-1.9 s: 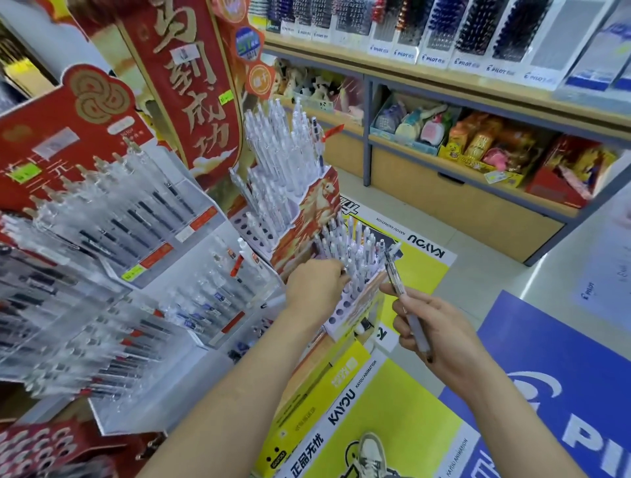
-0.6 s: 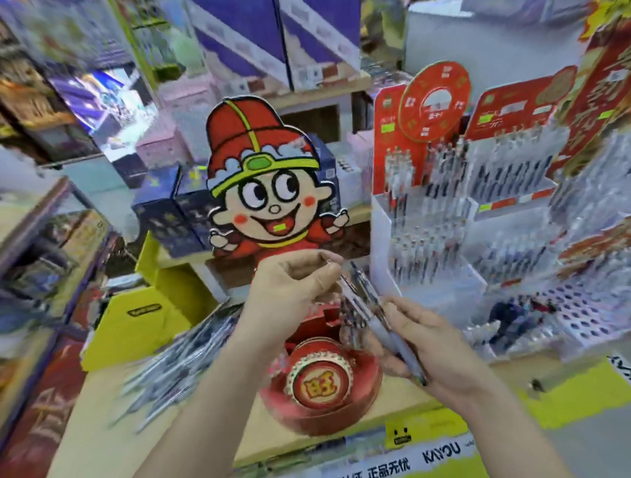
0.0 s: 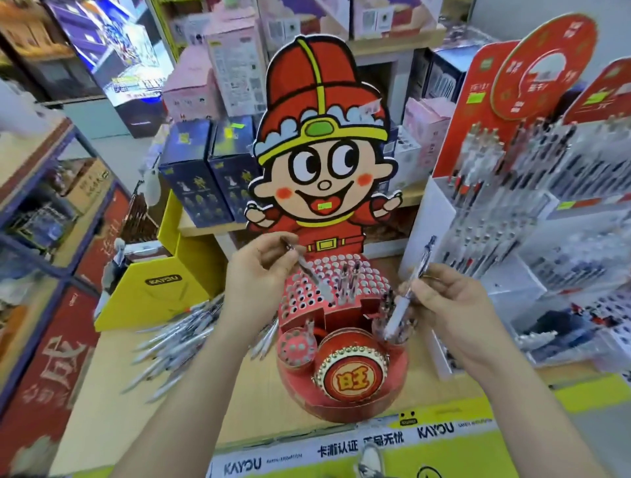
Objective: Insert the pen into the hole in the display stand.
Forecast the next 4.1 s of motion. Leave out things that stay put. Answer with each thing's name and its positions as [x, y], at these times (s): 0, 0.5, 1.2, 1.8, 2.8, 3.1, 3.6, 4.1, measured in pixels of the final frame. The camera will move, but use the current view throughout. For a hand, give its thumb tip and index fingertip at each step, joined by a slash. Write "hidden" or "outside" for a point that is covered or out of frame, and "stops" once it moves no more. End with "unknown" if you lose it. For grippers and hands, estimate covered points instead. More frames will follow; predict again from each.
grey-grip gel pen: [312, 276] [328, 288] [342, 284] [336, 286] hidden hidden hidden hidden
grey-grip gel pen: [409, 291] [393, 285] [394, 286] [369, 293] [333, 282] [332, 281] [332, 279] hidden
left hand: [290, 252]/[299, 240] [325, 280]/[331, 266] [342, 281]/[342, 262] [331, 252]/[329, 229] [313, 259]/[315, 253] [324, 270]/[332, 264] [327, 274]/[340, 266] [253, 267]/[265, 260]
right hand: [412, 284]/[406, 275] [393, 282]/[396, 266] [393, 279]/[385, 266] [368, 291]/[362, 272] [338, 279]/[331, 263] [337, 275]/[331, 267] [332, 283]/[327, 269] [337, 245]/[325, 236]

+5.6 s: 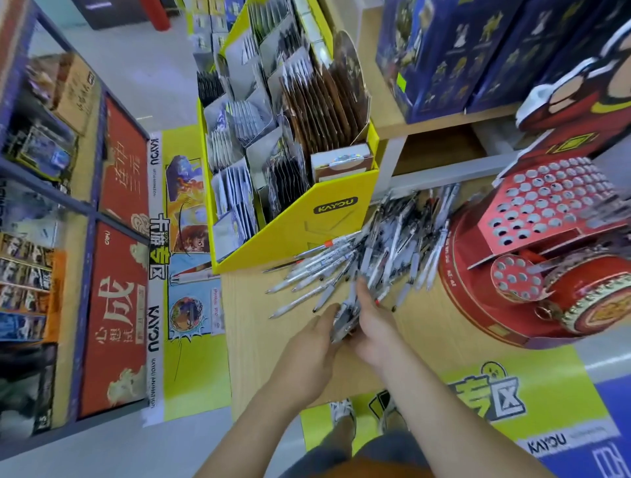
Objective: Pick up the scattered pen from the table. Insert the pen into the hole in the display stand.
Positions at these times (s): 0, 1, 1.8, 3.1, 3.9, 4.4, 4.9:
bunch of gel pens: [350, 307] [408, 311] [454, 276] outside outside outside outside
grey-grip gel pen: hidden hidden hidden [581, 205] [604, 249] [584, 258] [583, 255]
white gel pen: hidden hidden hidden [599, 323] outside outside outside
white pen with orange label: hidden [424, 311] [483, 281] outside outside outside outside
left hand: [335, 336]/[336, 296] [389, 293]/[378, 290] [437, 253]/[435, 253] [558, 132]/[556, 136] [597, 227]/[616, 222] [580, 249]/[584, 244] [596, 232]/[614, 204]
right hand: [355, 278]/[341, 291] [392, 314]/[390, 316] [423, 289]/[431, 292] outside/[617, 371] outside outside outside

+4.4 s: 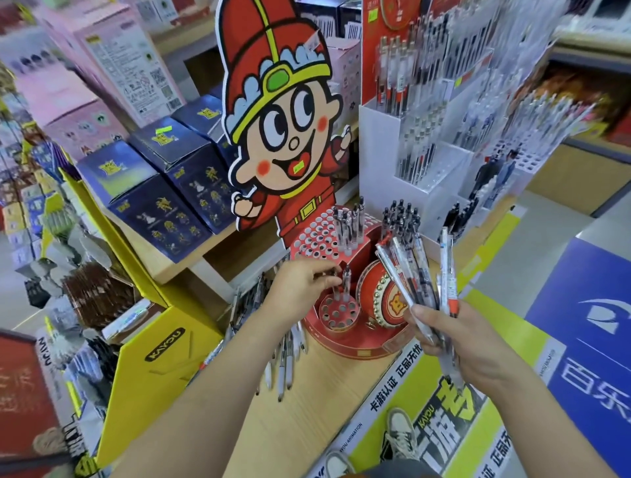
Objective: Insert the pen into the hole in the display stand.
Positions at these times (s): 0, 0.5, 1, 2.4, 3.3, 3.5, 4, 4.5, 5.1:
bunch of gel pens: [426, 291] [403, 289] [394, 280] [557, 186] outside outside [624, 84] [627, 79] [622, 59]
white gel pen: [402, 291] [375, 286] [336, 282] [460, 156] hidden hidden hidden hidden hidden
clear pen with orange label: hidden hidden hidden [489, 196] [606, 125] [591, 115] [580, 103] [586, 88] [586, 59]
white pen with orange label: [451, 286] [422, 284] [411, 283] [576, 189] outside outside outside outside [630, 56]
left hand: [339, 279]/[341, 273] [330, 268]/[330, 245] [308, 247]/[314, 255] [420, 117]/[433, 111] [555, 95]/[554, 95] [552, 104]/[551, 102] [540, 112]/[541, 113] [541, 122]/[538, 117] [580, 42]/[582, 39]
right hand: [413, 314]/[414, 319] [377, 317]/[375, 316] [367, 299]/[357, 301] [514, 211]/[519, 207] [627, 132]/outside [615, 121]/[623, 116] [605, 105]/[609, 104] [608, 94]/[606, 94] [607, 71]/[606, 82]

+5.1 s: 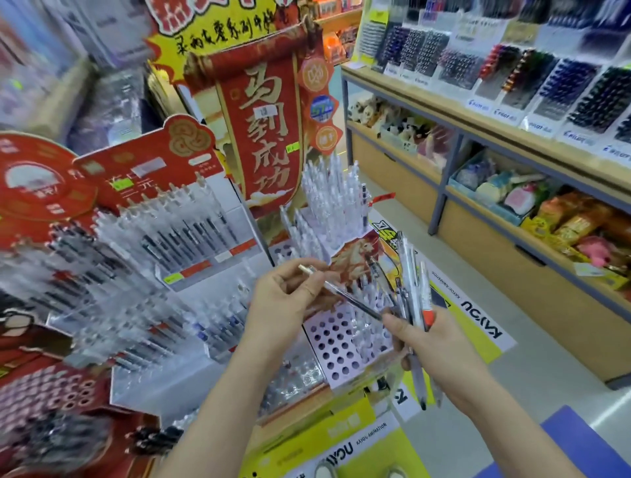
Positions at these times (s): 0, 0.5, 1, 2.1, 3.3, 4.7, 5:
bunch of gel pens: [414, 301] [340, 281] [254, 311] [185, 342] [185, 334] outside outside
clear pen with orange label: [341, 293] [166, 261] [140, 328] [147, 332] hidden hidden hidden
grey-grip gel pen: hidden [296, 274] [214, 306] [156, 347] [153, 319] outside outside
white pen with orange label: [427, 301] [351, 278] [264, 307] [197, 337] [192, 333] [3, 416] outside
left hand: [321, 273]/[329, 268] [151, 232]/[146, 240] [137, 308]/[128, 302] [138, 326]/[151, 319] [144, 326]/[155, 330] outside outside
right hand: [383, 313]/[385, 326] [311, 299]/[310, 314] [225, 334]/[232, 335] [158, 353]/[157, 361] [150, 354]/[154, 374] outside outside

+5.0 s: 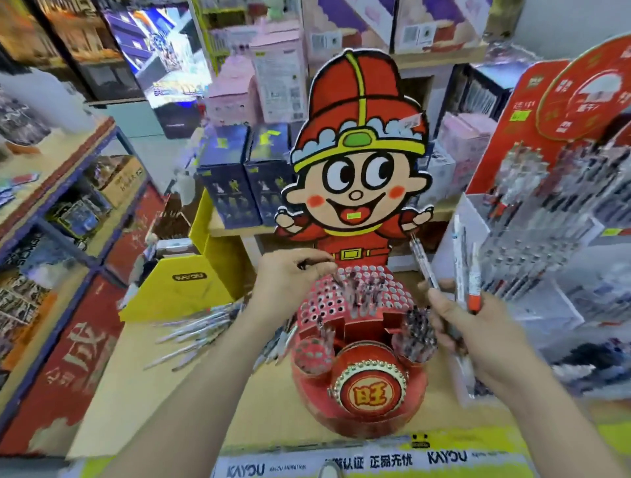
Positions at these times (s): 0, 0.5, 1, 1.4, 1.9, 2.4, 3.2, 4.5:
bunch of gel pens: [461, 286] [449, 287] [437, 269] [439, 265] [421, 267] [427, 275] [445, 281] [434, 283]
grey-grip gel pen: [335, 278] [347, 282] [348, 286] [352, 284] hidden hidden hidden hidden
grey-grip gel pen: [425, 268] [411, 269] [405, 260] [408, 258] [347, 249] [370, 245] [357, 276] hidden
grey-grip gel pen: hidden hidden hidden hidden [389, 251] [404, 255] [415, 268] [395, 284]
white pen with orange label: [474, 286] [460, 285] [449, 269] [448, 264] [430, 263] [437, 269] [457, 276] [444, 280]
left hand: [334, 263]/[333, 261] [348, 261]/[354, 257] [352, 270]/[361, 264] [347, 270]/[359, 264] [338, 201]/[344, 192] [363, 201]/[367, 190] [379, 256]/[379, 254] [388, 234]/[400, 236]
right hand: [427, 291]/[420, 289] [411, 295]/[404, 290] [402, 278]/[392, 276] [404, 269]/[395, 265] [386, 274]/[378, 270] [389, 276]/[383, 276] [409, 283]/[398, 278] [399, 283]/[392, 287]

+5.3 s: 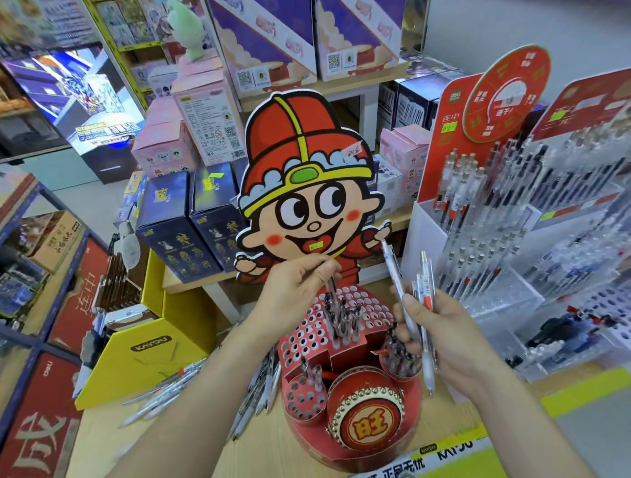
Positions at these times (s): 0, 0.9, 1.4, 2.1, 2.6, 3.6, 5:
bunch of gel pens: [422, 310] [412, 312] [407, 317] [414, 312] [408, 328] hidden hidden
grey-grip gel pen: [333, 299] [347, 310] [348, 310] hidden hidden hidden hidden
white pen with orange label: [428, 294] [418, 296] [413, 301] [421, 292] [342, 244] [540, 202] [476, 245]
white gel pen: [401, 291] [390, 293] [376, 296] [383, 291] [402, 297] [574, 230] hidden
white pen with blue label: hidden hidden hidden [412, 337] [406, 341] outside [611, 294]
left hand: [332, 262]/[341, 272] [343, 284]/[355, 297] [351, 285]/[353, 289] [340, 248]/[351, 248] [381, 251]/[381, 249] [573, 206]/[571, 195] [538, 237]/[509, 234]
right hand: [398, 297]/[392, 299] [390, 303]/[383, 305] [379, 307]/[374, 308] [381, 302]/[379, 303] [386, 318]/[365, 310] outside/[617, 286] [630, 278]/[599, 267]

